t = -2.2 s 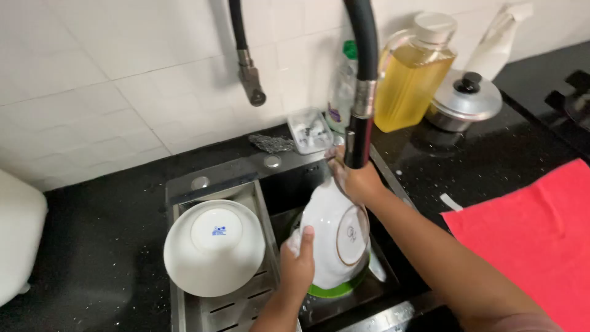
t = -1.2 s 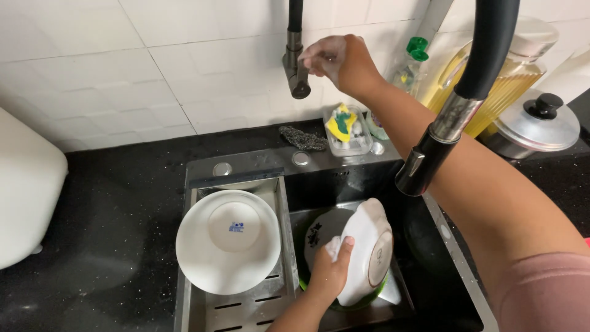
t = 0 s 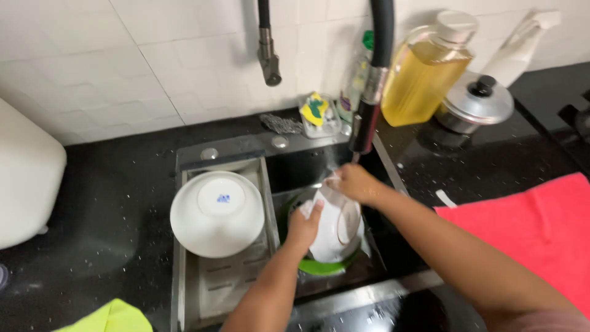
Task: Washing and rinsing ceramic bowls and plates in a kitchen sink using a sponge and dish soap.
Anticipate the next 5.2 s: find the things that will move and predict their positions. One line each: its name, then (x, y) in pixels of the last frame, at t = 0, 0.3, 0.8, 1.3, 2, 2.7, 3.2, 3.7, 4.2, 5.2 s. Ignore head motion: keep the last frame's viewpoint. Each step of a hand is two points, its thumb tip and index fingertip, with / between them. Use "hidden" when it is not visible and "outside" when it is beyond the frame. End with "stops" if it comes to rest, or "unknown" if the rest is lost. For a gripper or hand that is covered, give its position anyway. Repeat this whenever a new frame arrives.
white scalloped plate with black flowers: (334, 224) (342, 230) (346, 226) (342, 216) (339, 203) (362, 210) (361, 216) (361, 214) (365, 214) (361, 211)
left hand: (321, 203)/(323, 208) (328, 206)/(327, 211) (326, 206)/(330, 210) (318, 200)/(323, 210) (296, 196)/(305, 195) (369, 197)/(364, 176) (360, 190)/(354, 177) (375, 208)/(362, 187) (382, 202)/(392, 186) (370, 186)/(365, 173)
right hand: (329, 186)/(335, 186) (342, 188)/(337, 185) (328, 209)/(327, 183) (349, 175)/(361, 163) (383, 194)/(365, 195) (395, 200)/(385, 194) (394, 203)/(383, 199) (392, 202)/(382, 198) (397, 201)/(386, 196) (400, 201)/(389, 195)

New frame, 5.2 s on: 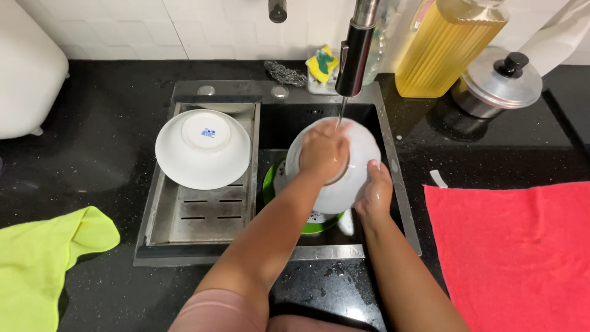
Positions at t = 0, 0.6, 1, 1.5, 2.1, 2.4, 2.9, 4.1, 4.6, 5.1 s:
white scalloped plate with black flowers: (334, 165) (336, 145) (320, 150) (316, 162) (315, 161) (319, 163) (321, 169) (303, 145) (309, 148) (322, 152)
left hand: (345, 140)/(346, 127) (322, 143)/(329, 147) (285, 148)/(287, 143) (272, 150)/(286, 155) (274, 151)/(289, 153) (275, 150)/(290, 154) (278, 152)/(294, 157) (269, 143)/(274, 137) (269, 146)/(280, 145) (272, 145)/(290, 150)
right hand: (374, 160)/(366, 154) (348, 162)/(351, 155) (300, 189)/(296, 170) (283, 151)/(296, 117) (308, 157)/(321, 126) (282, 168)/(284, 140) (285, 163)/(282, 135) (286, 166)/(295, 142) (315, 155)/(329, 128) (286, 148)/(286, 116)

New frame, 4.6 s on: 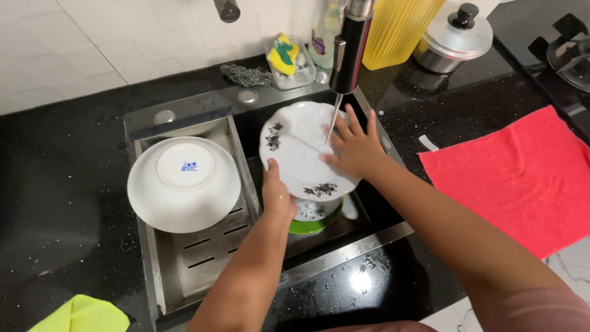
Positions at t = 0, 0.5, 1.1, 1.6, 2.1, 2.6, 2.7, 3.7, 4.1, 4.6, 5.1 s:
white scalloped plate with black flowers: (311, 151) (325, 152) (316, 156) (315, 152) (341, 134) (328, 173) (322, 168) (325, 148) (310, 149) (304, 148) (321, 158)
left hand: (269, 162)/(276, 156) (272, 160)/(289, 158) (272, 157)/(282, 156) (272, 154)/(274, 148) (298, 160)/(307, 158) (303, 168)/(306, 164) (303, 167)/(303, 161) (267, 154)/(287, 153) (265, 158)/(274, 154) (256, 160)/(269, 154) (268, 159)/(281, 157)
right hand: (323, 158)/(327, 126) (292, 160)/(282, 126) (322, 135)/(314, 103) (337, 173)/(335, 170) (349, 174)/(352, 153) (365, 193)/(352, 194) (359, 197)/(343, 196) (357, 164)/(349, 163) (337, 148)/(347, 110) (279, 199)/(266, 168) (284, 159)/(285, 119)

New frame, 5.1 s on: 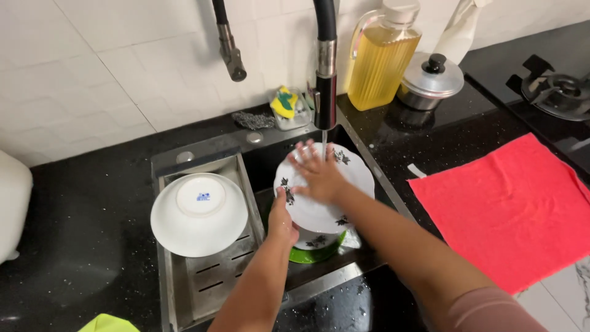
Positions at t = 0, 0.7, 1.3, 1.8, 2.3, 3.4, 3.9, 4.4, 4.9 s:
white scalloped plate with black flowers: (324, 187) (310, 184) (311, 177) (320, 186) (323, 180) (182, 242) (195, 247) (178, 257) (178, 257)
left hand: (278, 189)/(290, 188) (282, 191)/(272, 182) (351, 177)/(335, 154) (347, 178)/(351, 161) (276, 167)/(281, 170) (126, 234)/(135, 226) (141, 242)/(143, 235) (241, 146)/(226, 106) (252, 109)/(253, 97)
right hand: (292, 187)/(293, 154) (340, 234)/(320, 211) (335, 183)/(325, 172) (346, 194)/(342, 177) (357, 195)/(346, 189) (304, 215)/(294, 210) (303, 215)/(294, 210) (303, 215)/(302, 199) (317, 199)/(320, 187)

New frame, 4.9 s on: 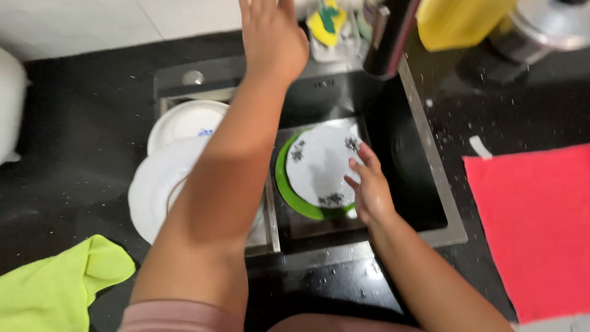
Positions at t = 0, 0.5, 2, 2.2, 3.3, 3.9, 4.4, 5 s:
white scalloped plate with black flowers: (325, 166) (330, 167) (331, 174) (335, 176) (321, 143) (324, 138) (319, 134) (308, 128)
yellow and green sponge: (327, 21) (327, 21) (327, 21) (327, 21) (306, 11) outside (289, 133) (311, 108)
left hand: (292, 29)/(295, 9) (305, 161)/(293, 150) (311, 159)/(307, 143) (323, 165)/(309, 149) (296, 155)/(280, 137) (294, 144)/(281, 131) (278, 132)/(277, 123) (272, 133)/(266, 114)
right hand: (353, 162)/(360, 145) (374, 158)/(380, 144) (364, 161)/(372, 143) (364, 161)/(375, 142) (305, 22)/(305, 18) (308, 11)/outside (290, 153)/(278, 122) (303, 119)/(309, 80)

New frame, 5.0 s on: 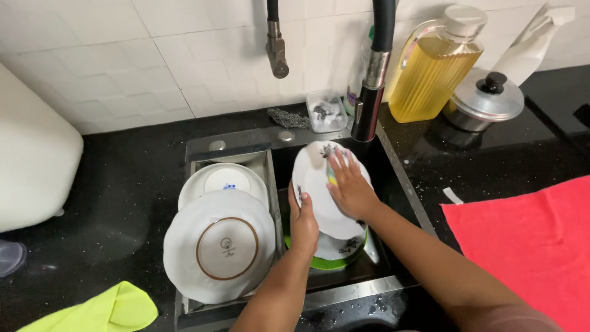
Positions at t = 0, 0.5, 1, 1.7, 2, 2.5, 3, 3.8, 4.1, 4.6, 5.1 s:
white scalloped plate with black flowers: (331, 190) (332, 188) (334, 189) (350, 199) (357, 207) (352, 209) (354, 215) (352, 220) (352, 220) (352, 217) (356, 214)
yellow and green sponge: (334, 174) (344, 196) (343, 202) (327, 191) (331, 184) (338, 172) (333, 201) (334, 198) (343, 185) (339, 196) (350, 180)
left hand: (305, 194)/(297, 180) (307, 192)/(299, 178) (306, 193)/(299, 178) (312, 197)/(309, 183) (321, 201)/(318, 185) (328, 220)/(321, 184) (335, 224)/(326, 191) (333, 225)/(329, 195) (335, 227)/(330, 193) (335, 226)/(330, 198) (336, 225)/(328, 192)
right hand: (327, 183)/(332, 154) (342, 201)/(340, 174) (340, 208)/(346, 182) (308, 176)/(295, 161) (316, 178)/(312, 180) (335, 148)/(329, 155) (320, 178)/(322, 183) (327, 170)/(326, 175) (338, 161)/(340, 172) (322, 183)/(323, 187) (346, 154)/(346, 167)

